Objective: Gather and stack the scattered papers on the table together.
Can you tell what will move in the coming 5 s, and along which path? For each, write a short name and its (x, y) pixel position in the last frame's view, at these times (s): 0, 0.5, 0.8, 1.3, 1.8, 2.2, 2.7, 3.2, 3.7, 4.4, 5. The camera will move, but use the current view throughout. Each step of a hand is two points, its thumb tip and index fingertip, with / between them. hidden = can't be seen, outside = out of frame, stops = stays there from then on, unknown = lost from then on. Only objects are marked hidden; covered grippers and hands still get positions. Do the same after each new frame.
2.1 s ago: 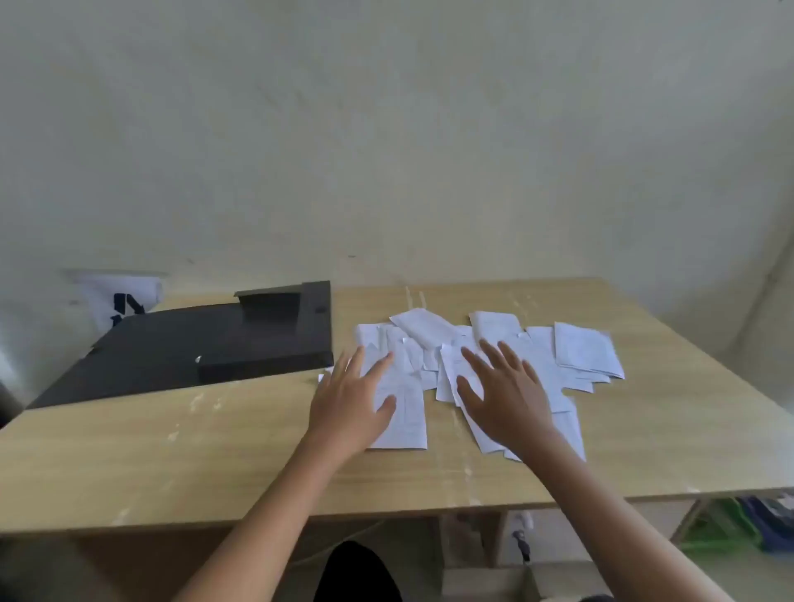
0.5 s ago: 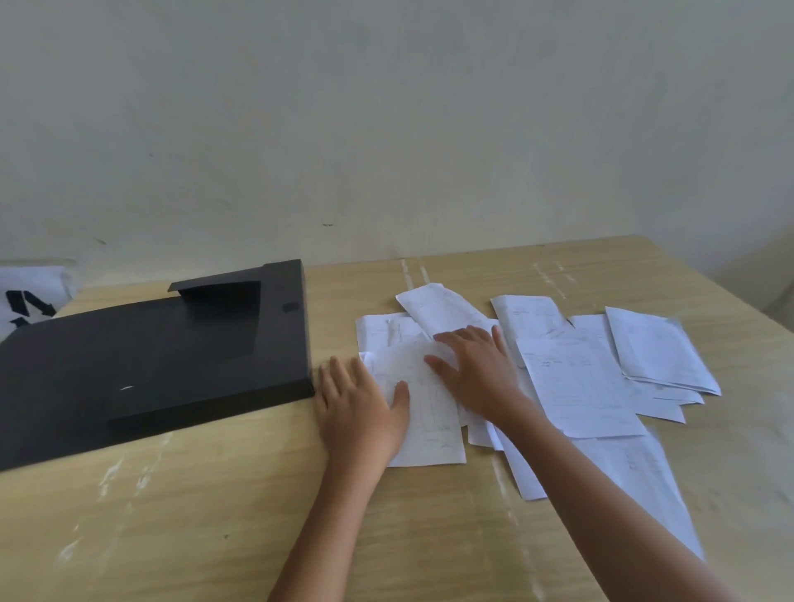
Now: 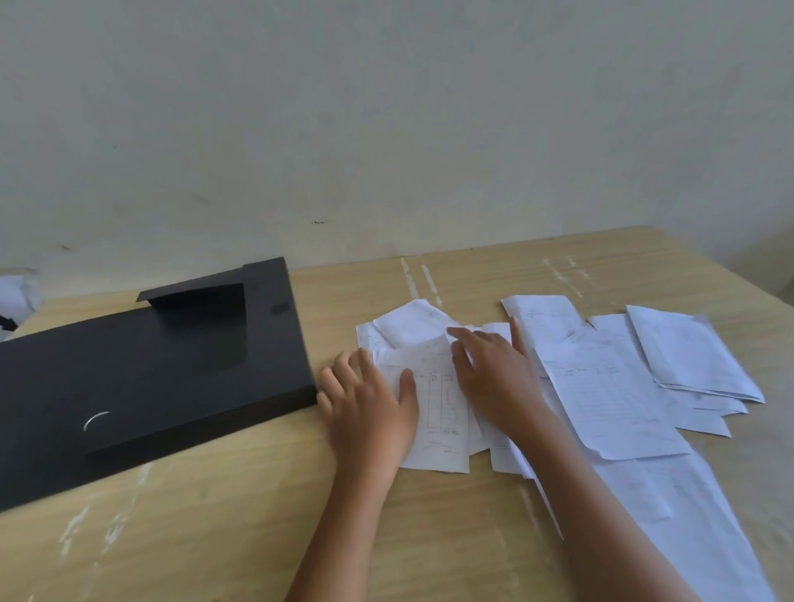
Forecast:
pile of white paper slips: (422, 387) (425, 384) (431, 374) (435, 376) (442, 376) (434, 371) (432, 378) (405, 385) (424, 395) (415, 400) (404, 392)
pile of white paper slips: (614, 397) (614, 397) (614, 397) (614, 397) (614, 397) (614, 397) (614, 397) (614, 397) (621, 405) (621, 405) (626, 413)
left hand: (403, 372)/(366, 361) (405, 358)/(367, 342) (409, 348)/(373, 343) (410, 344)/(375, 344) (441, 347)/(400, 344) (433, 346)/(393, 304) (432, 353)/(405, 348) (399, 358)/(370, 332) (414, 376)/(372, 353) (432, 351)/(419, 338) (541, 385)/(521, 381)
right hand: (460, 339)/(450, 323) (471, 347)/(462, 312) (483, 354)/(466, 320) (486, 345)/(479, 336) (455, 354)/(470, 316) (468, 341)/(461, 311) (478, 368)/(478, 357) (495, 359)/(489, 365) (477, 432)/(488, 388) (447, 447)/(456, 404) (614, 533)/(608, 453)

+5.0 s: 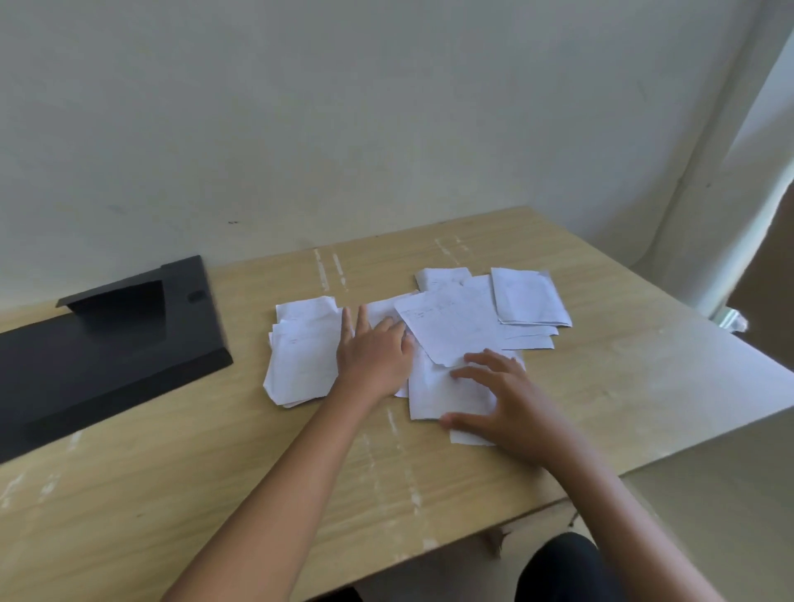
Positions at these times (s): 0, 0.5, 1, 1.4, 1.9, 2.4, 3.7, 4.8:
pile of white paper slips: (462, 341) (468, 340) (475, 336) (481, 341) (488, 347) (483, 350) (495, 350) (497, 334)
left hand: (408, 332)/(402, 334) (440, 356)/(405, 330) (432, 328)/(403, 315) (403, 325)/(394, 293) (449, 342)/(455, 321) (432, 327)/(431, 313) (437, 306)/(434, 299) (482, 273)/(488, 272)
right hand: (443, 421)/(450, 372) (524, 328)/(520, 320) (536, 321)/(559, 316) (542, 315)/(562, 299) (535, 318)/(550, 294) (524, 348)/(546, 311) (547, 325)/(547, 309) (475, 393)/(484, 347)

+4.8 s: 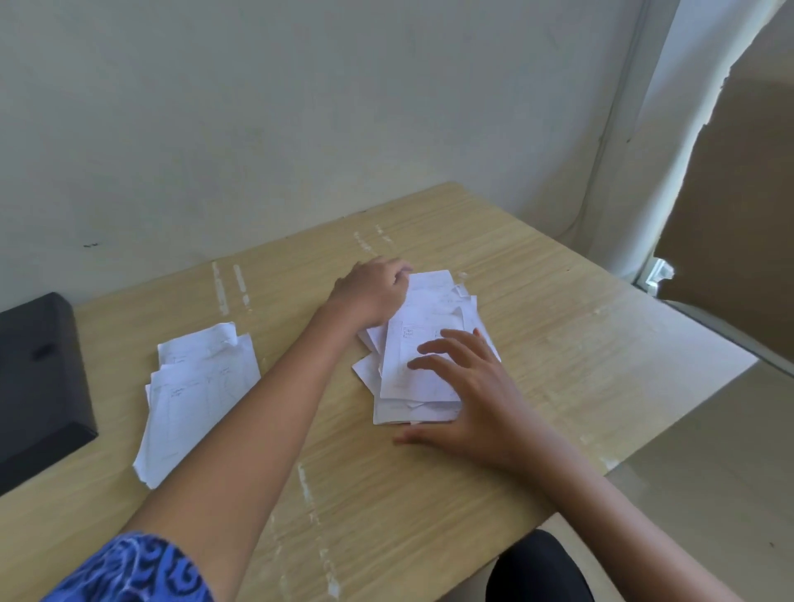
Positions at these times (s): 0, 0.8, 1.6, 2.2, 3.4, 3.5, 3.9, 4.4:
pile of white paper slips: (422, 345) (429, 358) (398, 360) (409, 356) (411, 356) (417, 355) (421, 352) (434, 344)
left hand: (400, 272)/(410, 268) (360, 365)/(353, 347) (359, 386)/(335, 395) (470, 326)/(420, 297) (386, 369)/(361, 321) (375, 360)/(327, 320) (381, 349)/(349, 331) (415, 350)/(384, 325)
right hand: (395, 434)/(406, 367) (442, 409)/(488, 324) (432, 412)/(477, 333) (424, 422)/(482, 349) (471, 344)/(461, 346) (466, 338)/(470, 361) (465, 333)/(475, 341) (462, 336)/(462, 317)

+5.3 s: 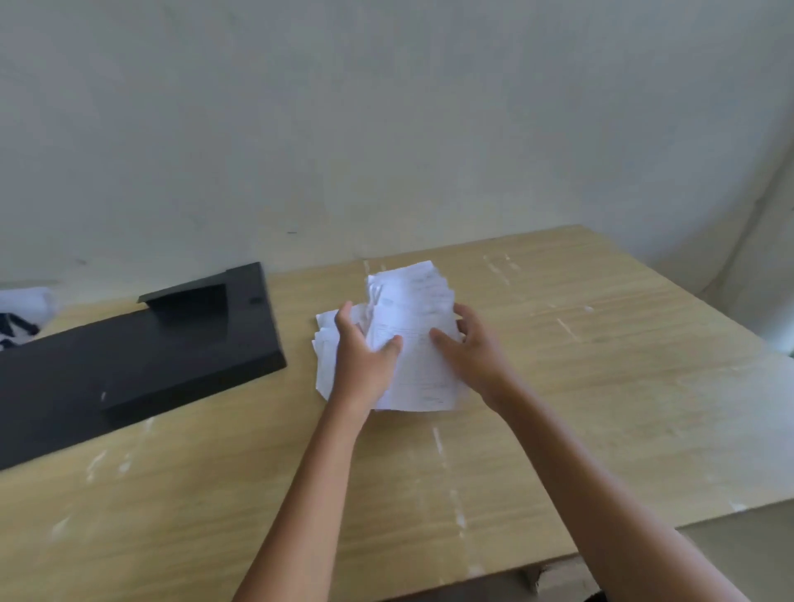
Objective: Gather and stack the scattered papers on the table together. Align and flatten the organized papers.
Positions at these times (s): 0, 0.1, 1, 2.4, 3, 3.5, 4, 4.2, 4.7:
pile of white paper slips: (412, 338) (380, 337) (362, 346) (364, 360) (367, 353) (371, 343) (367, 314) (368, 293) (379, 305)
left hand: (399, 335)/(353, 302) (365, 334)/(337, 310) (349, 335)/(349, 322) (322, 385)/(327, 349) (361, 352)/(325, 359) (348, 332)/(335, 315) (346, 322)/(341, 300) (354, 323)/(335, 298) (371, 334)/(353, 317)
right hand: (434, 331)/(440, 307) (402, 330)/(402, 314) (392, 351)/(397, 359) (400, 351)/(400, 355) (401, 349)/(401, 349) (401, 349)/(402, 344) (391, 316)/(386, 307) (399, 303)/(392, 291) (394, 327)/(400, 310)

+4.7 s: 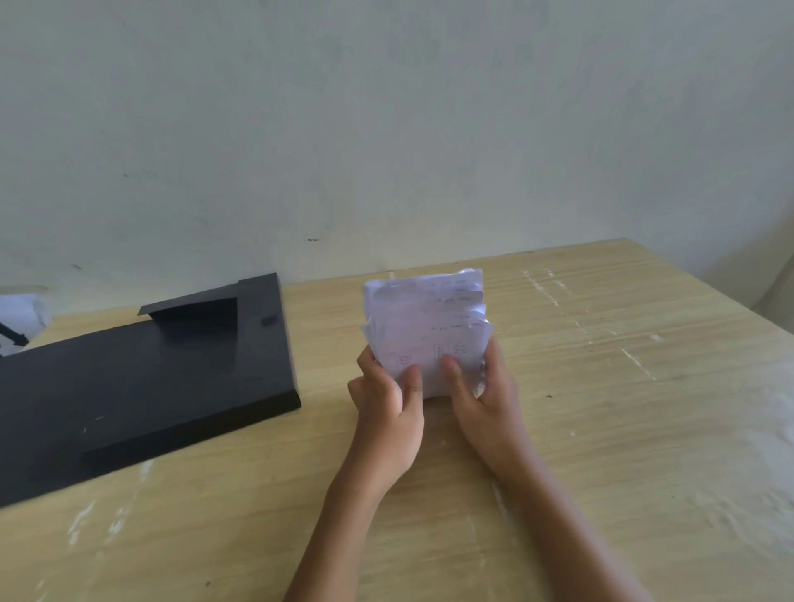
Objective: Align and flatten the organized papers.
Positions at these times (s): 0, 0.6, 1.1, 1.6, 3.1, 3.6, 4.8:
pile of white paper slips: (427, 333) (436, 336) (427, 338) (433, 330) (444, 350) (430, 353) (419, 352)
left hand: (415, 366)/(394, 345) (415, 358)/(391, 327) (409, 365)/(395, 325) (412, 379)/(401, 345) (479, 352)/(450, 278) (428, 320)/(383, 257) (405, 358)/(393, 329)
right hand: (445, 360)/(453, 340) (446, 353)/(458, 336) (442, 358)/(450, 330) (443, 363)/(454, 342) (440, 370)/(445, 351) (441, 369)/(444, 347) (471, 330)/(465, 311)

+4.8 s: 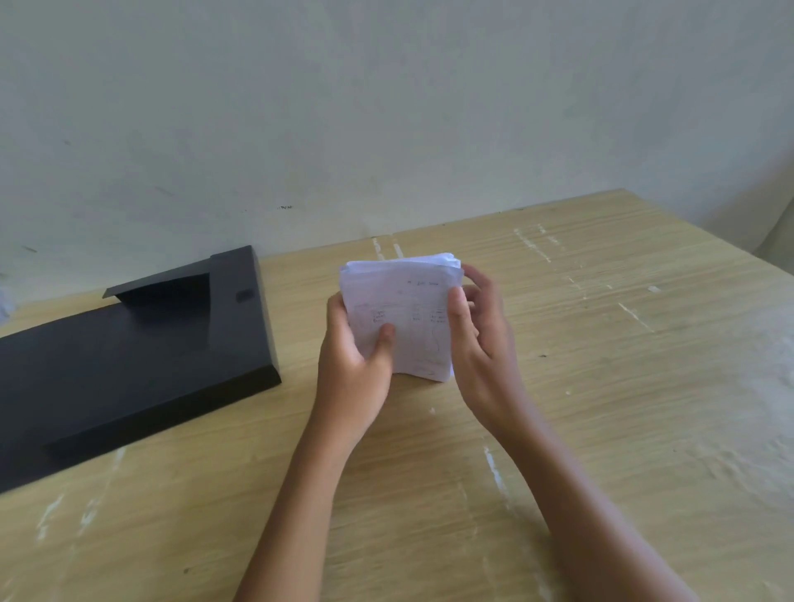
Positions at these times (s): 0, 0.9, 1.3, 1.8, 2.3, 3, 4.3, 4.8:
pile of white paper slips: (401, 317) (417, 313) (415, 299) (404, 345) (415, 351) (413, 326) (409, 326) (416, 321)
left hand: (387, 324)/(371, 293) (400, 325)/(380, 303) (379, 316)/(373, 295) (374, 318)/(362, 311) (377, 322)/(376, 304) (370, 332)/(360, 310) (366, 345)/(340, 328) (428, 322)/(384, 253)
right hand: (455, 288)/(449, 268) (445, 309)/(437, 307) (444, 310)/(428, 299) (432, 344)/(432, 330) (442, 323)/(435, 312) (435, 325)/(449, 303) (440, 352)/(446, 330) (442, 353)/(448, 335)

